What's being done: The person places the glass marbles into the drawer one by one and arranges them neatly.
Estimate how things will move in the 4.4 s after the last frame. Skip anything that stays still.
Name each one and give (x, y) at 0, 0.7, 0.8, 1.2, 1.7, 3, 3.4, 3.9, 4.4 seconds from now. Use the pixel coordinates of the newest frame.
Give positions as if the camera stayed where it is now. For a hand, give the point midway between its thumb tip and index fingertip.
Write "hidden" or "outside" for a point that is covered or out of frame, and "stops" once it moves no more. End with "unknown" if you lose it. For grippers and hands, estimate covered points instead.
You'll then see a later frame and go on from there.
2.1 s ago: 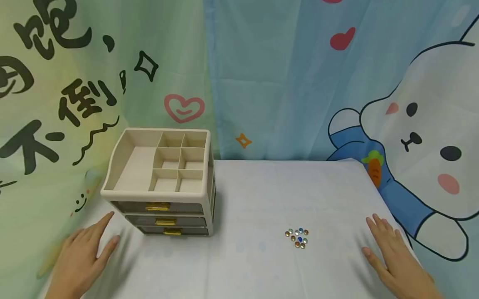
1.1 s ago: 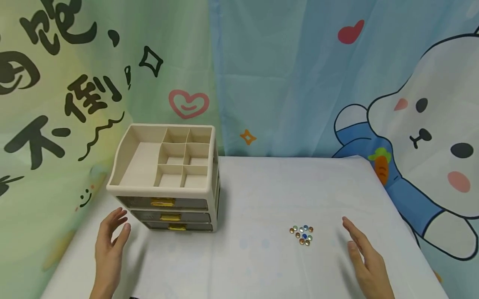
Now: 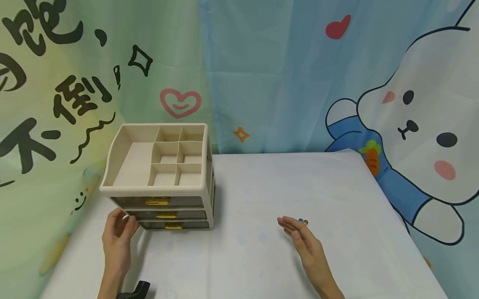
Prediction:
cream desktop drawer organizer: (162, 173) (165, 172) (166, 172) (173, 169) (179, 168) stops
clear drawer with gold handle: (166, 214) (169, 212) (169, 212) (176, 210) (184, 208) (186, 208) (186, 211) (185, 215) (185, 223)
left hand: (143, 208) (144, 206) (144, 206) (151, 203) (158, 203) stops
right hand: (293, 222) (247, 228) (241, 229) (222, 226) (212, 218) (198, 208) (197, 212) (197, 221) (197, 234)

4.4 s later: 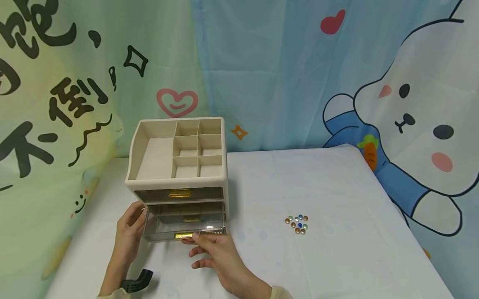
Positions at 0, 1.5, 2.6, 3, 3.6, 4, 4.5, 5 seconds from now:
clear drawer with gold handle: (185, 223) (185, 235) stops
right hand: (198, 233) (199, 257) (243, 268) (263, 250) (289, 229) (303, 221) (311, 216) (308, 215)

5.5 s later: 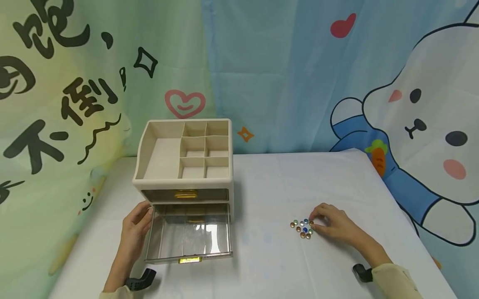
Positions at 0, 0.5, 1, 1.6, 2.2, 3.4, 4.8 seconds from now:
amber glass marble: (311, 222) (311, 221) (301, 216) (274, 216) (250, 216) (197, 231) (179, 243)
right hand: (314, 222) (314, 219) (305, 214) (278, 216) (255, 216) (204, 233) (188, 242)

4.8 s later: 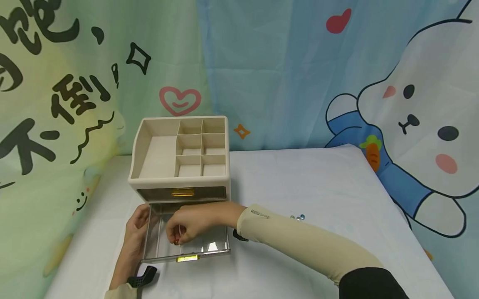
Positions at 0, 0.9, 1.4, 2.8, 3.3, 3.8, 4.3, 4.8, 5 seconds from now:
amber glass marble: (177, 242) (173, 243) (174, 253) stops
right hand: (185, 240) (182, 240) (182, 238) (206, 226) (221, 219) (243, 208) (274, 205) (295, 202) (300, 204)

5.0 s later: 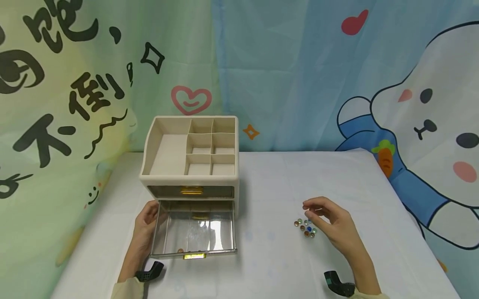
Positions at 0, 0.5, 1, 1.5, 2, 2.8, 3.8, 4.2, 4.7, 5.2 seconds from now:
blue glass marble: (310, 221) (310, 221) (310, 221) (310, 221) (310, 220) (309, 217) (279, 209) (266, 213) (248, 216) (228, 216)
right hand: (309, 207) (315, 212) (315, 216) (312, 219) (311, 220) (313, 216) (284, 209) (271, 213) (253, 216) (234, 217)

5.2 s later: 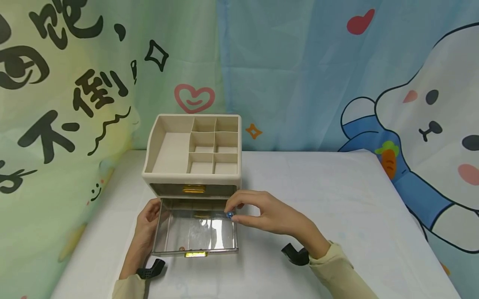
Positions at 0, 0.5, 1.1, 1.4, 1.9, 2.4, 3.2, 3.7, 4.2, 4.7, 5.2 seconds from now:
blue glass marble: (230, 215) (214, 215) (200, 222) (198, 223) (197, 233) (196, 239) (199, 246) stops
right hand: (236, 216) (219, 216) (207, 221) (205, 223) (204, 233) (203, 239) (206, 247) (208, 248) (207, 243) (213, 239) (224, 226)

